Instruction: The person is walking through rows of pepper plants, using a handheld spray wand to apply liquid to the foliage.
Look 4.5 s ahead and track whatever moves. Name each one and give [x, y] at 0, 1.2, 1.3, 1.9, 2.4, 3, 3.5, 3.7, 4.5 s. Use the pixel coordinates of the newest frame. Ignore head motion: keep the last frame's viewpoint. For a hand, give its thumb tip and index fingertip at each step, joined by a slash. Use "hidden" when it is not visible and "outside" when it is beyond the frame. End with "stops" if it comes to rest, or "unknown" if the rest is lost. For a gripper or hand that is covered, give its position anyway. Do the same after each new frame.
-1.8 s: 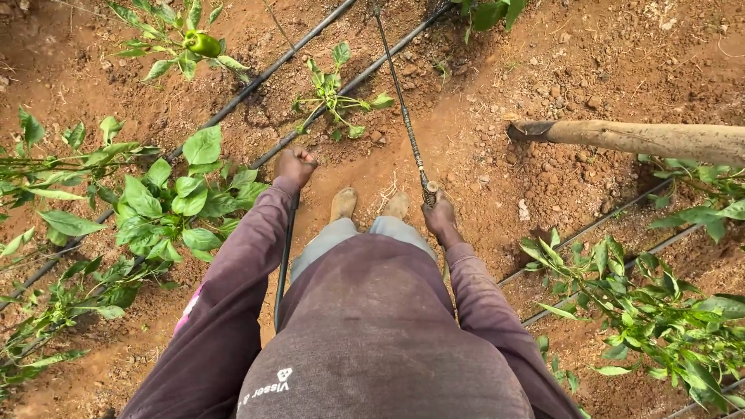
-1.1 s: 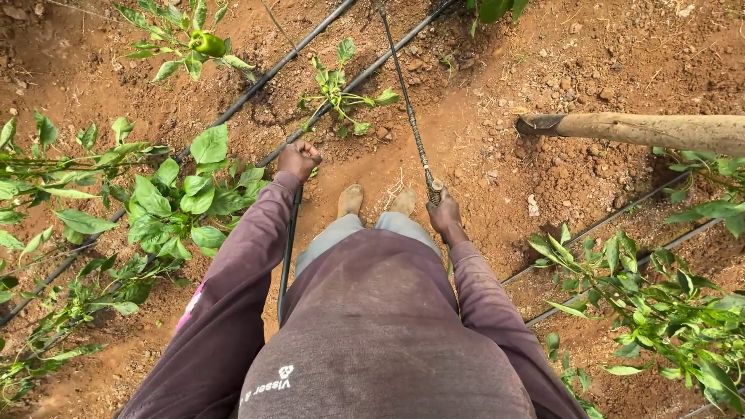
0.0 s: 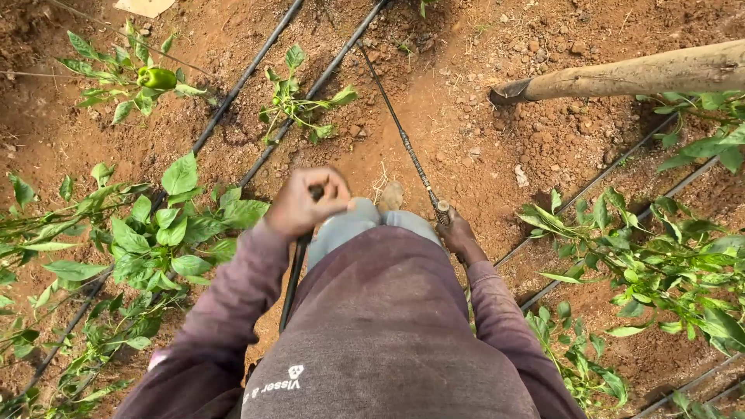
long black spray wand: [406, 141] [524, 24] [526, 20] outside [536, 2] outside outside outside outside
black sprayer pump lever: [298, 258] [319, 115] [321, 114] [340, 97] [347, 91] [366, 84] [389, 58] [356, 107] [359, 116]
left hand: [354, 209]/[348, 201] [355, 38]/[356, 41] [359, 39]/[358, 40] [381, 24]/[379, 23] [391, 15]/[385, 17] outside [406, 2]/[399, 13] [365, 16]/[365, 28] [377, 27]/[372, 38]
right hand: [434, 229]/[443, 209] [499, 112]/[519, 110] [500, 108]/[519, 107] [515, 88]/[521, 90] [515, 92]/[524, 92] [511, 61]/[525, 56] [525, 54]/[531, 53] [521, 47]/[525, 45] [525, 59]/[528, 54]

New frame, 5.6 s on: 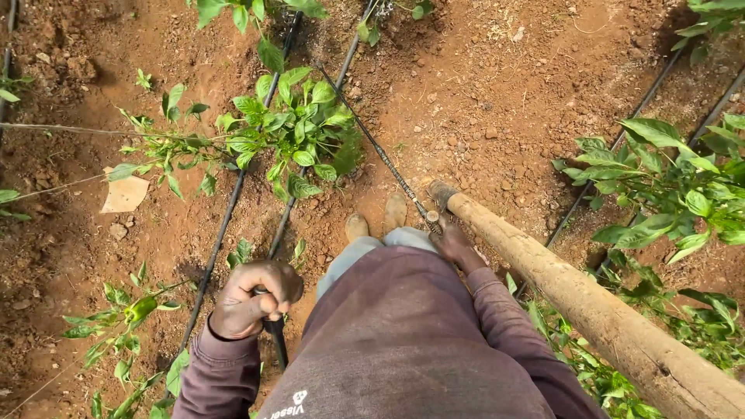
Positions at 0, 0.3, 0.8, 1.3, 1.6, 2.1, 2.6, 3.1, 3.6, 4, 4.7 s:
long black spray wand: [389, 163] [411, 150] [467, 119] [476, 37] outside outside outside outside outside outside outside
black sprayer pump lever: [277, 332] [319, 234] [334, 176] [326, 72] [330, 134] [451, 6] [403, 89] [394, 98] [401, 55] [412, 37] [408, 118]
left hand: [278, 300]/[285, 309] [352, 159]/[353, 164] [401, 109]/[399, 106] [375, 44]/[366, 47] [372, 38]/[374, 44] outside outside [408, 4]/[405, 5] outside outside [406, 28]/[405, 28]
right hand: [424, 237]/[435, 221] [431, 233]/[442, 216] [454, 204]/[468, 196] [477, 141]/[489, 130] [493, 95]/[505, 87] [541, 43]/[540, 33] [544, 7]/[539, 2] [540, 9]/[537, 2] [535, 33]/[536, 20] [554, 25]/[559, 23] [579, 15]/[583, 16]

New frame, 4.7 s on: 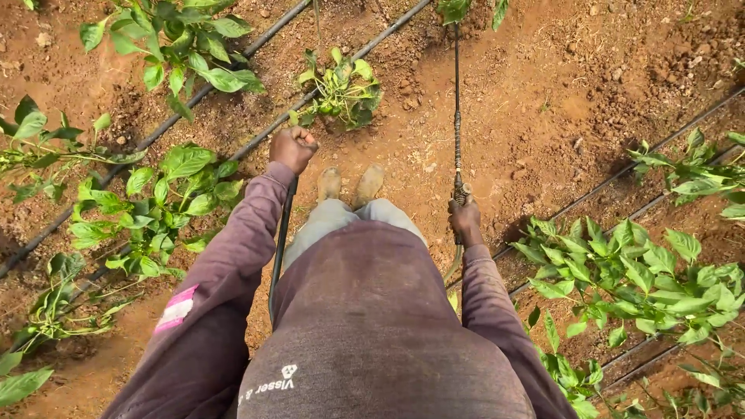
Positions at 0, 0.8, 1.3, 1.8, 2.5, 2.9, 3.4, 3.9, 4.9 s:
long black spray wand: [458, 126] [447, 124] [442, 127] [439, 133] [488, 119] [513, 70] [531, 20] [530, 3] outside
black sprayer pump lever: [283, 227] [277, 230] [272, 226] [269, 208] [336, 169] [518, 166] [388, 129] [389, 114] [391, 98]
left hand: [316, 146]/[316, 146] [315, 148]/[314, 147] [312, 146]/[310, 145] [314, 140]/[313, 139] [384, 95]/[382, 101] [524, 137]/[507, 140] [433, 15]/[432, 11] [438, 34]/[432, 33] [438, 18]/[436, 14]
right hand: [450, 204]/[454, 205] [435, 196]/[444, 196] [431, 197]/[439, 194] [424, 207]/[432, 202] [473, 202]/[479, 199] [509, 164]/[514, 154] [526, 116]/[530, 106] [531, 101]/[531, 96] [526, 99]/[526, 92]

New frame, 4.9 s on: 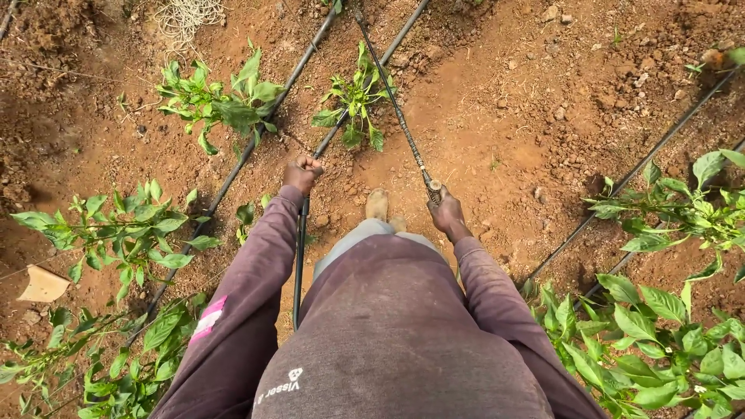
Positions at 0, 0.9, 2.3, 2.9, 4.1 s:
long black spray wand: [403, 121] [470, 127] [514, 102] [519, 97] [573, 7]
black sprayer pump lever: [300, 244] [311, 228] [395, 197] [407, 198] [436, 101]
left hand: [324, 168]/[322, 164] [335, 148]/[334, 153] [431, 109]/[429, 115] [443, 120]/[442, 121] [492, 23]/[489, 21]
right hand: [431, 203]/[435, 192] [470, 208]/[475, 206] [526, 181]/[527, 172] [534, 180]/[535, 172] [607, 101]/[607, 88]

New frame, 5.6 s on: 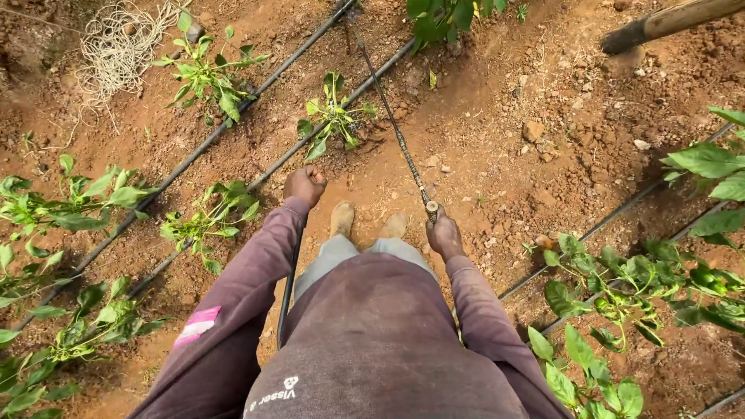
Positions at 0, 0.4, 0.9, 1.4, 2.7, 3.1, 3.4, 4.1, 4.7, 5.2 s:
long black spray wand: [402, 141] [404, 141] [416, 159] [460, 150] [468, 156] [469, 148] [476, 130] [573, 31] [602, 15] [606, 19]
black sprayer pump lever: [291, 265] [287, 260] [266, 301] [294, 247] [317, 247] [322, 222] [350, 173] [385, 121] [453, 117] [436, 127]
left hand: [325, 182]/[322, 184] [323, 177]/[320, 178] [280, 282]/[274, 268] [341, 188]/[333, 187] [360, 171]/[357, 173] [373, 150]/[370, 151] [412, 112]/[406, 112] [423, 40]/[423, 44] [478, 42]/[475, 50] [466, 48]/[461, 55]
right hand: [432, 221]/[436, 208] [428, 223]/[435, 209] [434, 244]/[444, 231] [456, 225]/[465, 215] [466, 233]/[476, 223] [465, 224]/[472, 215] [475, 210]/[482, 202] [552, 108]/[558, 111] [596, 97]/[597, 101] [600, 98]/[601, 97]

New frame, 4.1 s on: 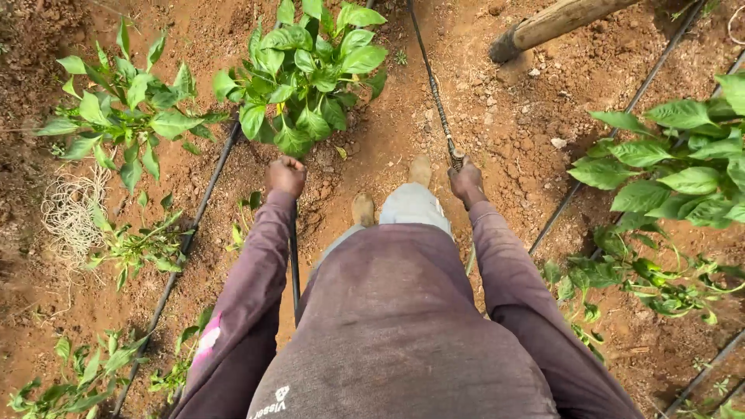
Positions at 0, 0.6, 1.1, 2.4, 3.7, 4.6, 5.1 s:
long black spray wand: [436, 95] [455, 76] [463, 73] [440, 79] [404, 81] [400, 85] [410, 87]
black sprayer pump lever: [293, 250] [346, 232] [341, 234] [386, 240] [350, 258] [321, 265] [351, 244]
left hand: [300, 166]/[302, 167] [346, 155]/[346, 161] [344, 150]/[344, 156] [392, 207]/[385, 207] [332, 177]/[332, 178] [311, 204]/[308, 209] [339, 177]/[343, 177]
right hand: [444, 171]/[454, 166] [476, 155]/[483, 151] [483, 150]/[488, 141] [481, 153]/[487, 147] [451, 149]/[456, 141] [452, 158]/[457, 142] [457, 158]/[464, 152]

